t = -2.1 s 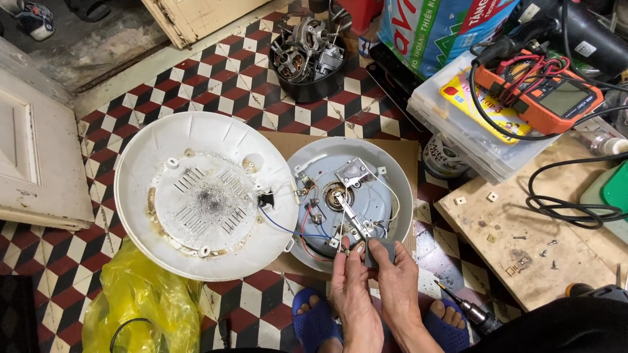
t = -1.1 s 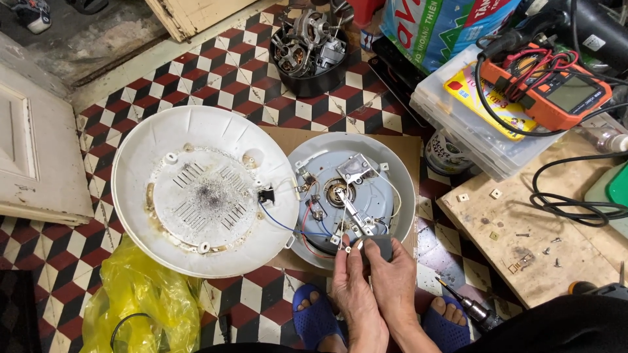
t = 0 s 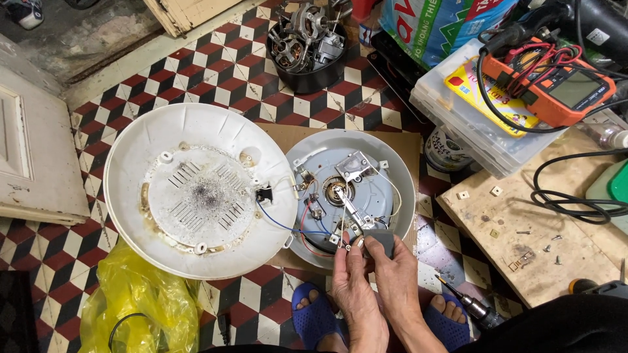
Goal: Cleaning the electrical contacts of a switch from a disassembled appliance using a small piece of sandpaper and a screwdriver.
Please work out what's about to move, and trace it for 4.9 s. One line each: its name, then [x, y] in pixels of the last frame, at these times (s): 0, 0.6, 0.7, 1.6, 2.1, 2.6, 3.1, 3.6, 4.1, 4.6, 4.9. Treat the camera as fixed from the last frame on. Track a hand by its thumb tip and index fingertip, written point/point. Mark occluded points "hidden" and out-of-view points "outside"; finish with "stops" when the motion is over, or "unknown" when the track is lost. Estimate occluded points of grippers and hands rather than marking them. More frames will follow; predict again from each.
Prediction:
small gray piece of sandpaper: [380, 242] [379, 242] [378, 243] [377, 242] [383, 238] [389, 231] [374, 245] [385, 243] [382, 242] [379, 242] [376, 243]
right hand: [379, 237]/[371, 241] [379, 237]/[371, 240] [380, 237]/[370, 240] [381, 237]/[371, 239] [382, 239]/[379, 237] [385, 239]/[385, 232] [371, 251]/[372, 247] [375, 242]/[371, 244] [371, 240]/[368, 244] stops

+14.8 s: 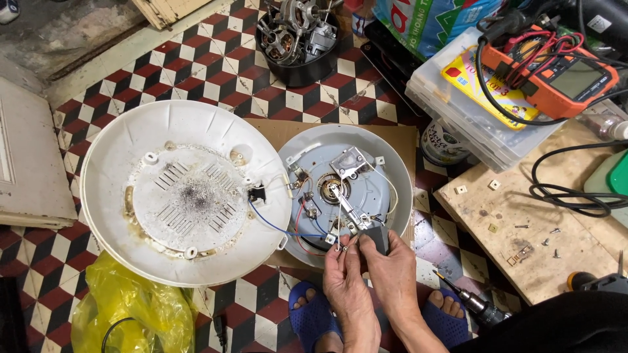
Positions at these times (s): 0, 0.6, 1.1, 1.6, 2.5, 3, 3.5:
small gray piece of sandpaper: [374, 239] [374, 238] [378, 242] [391, 252] outside stops
left hand: [352, 252]/[348, 238] [354, 251]/[349, 237] [353, 252]/[350, 238] [352, 259]/[346, 247] [438, 300]/[436, 280] [500, 261]/[547, 276] [432, 246]/[468, 260]
right hand: [364, 240]/[362, 245] [364, 241]/[362, 245] [365, 243]/[362, 247] [406, 252]/[400, 256] outside outside outside

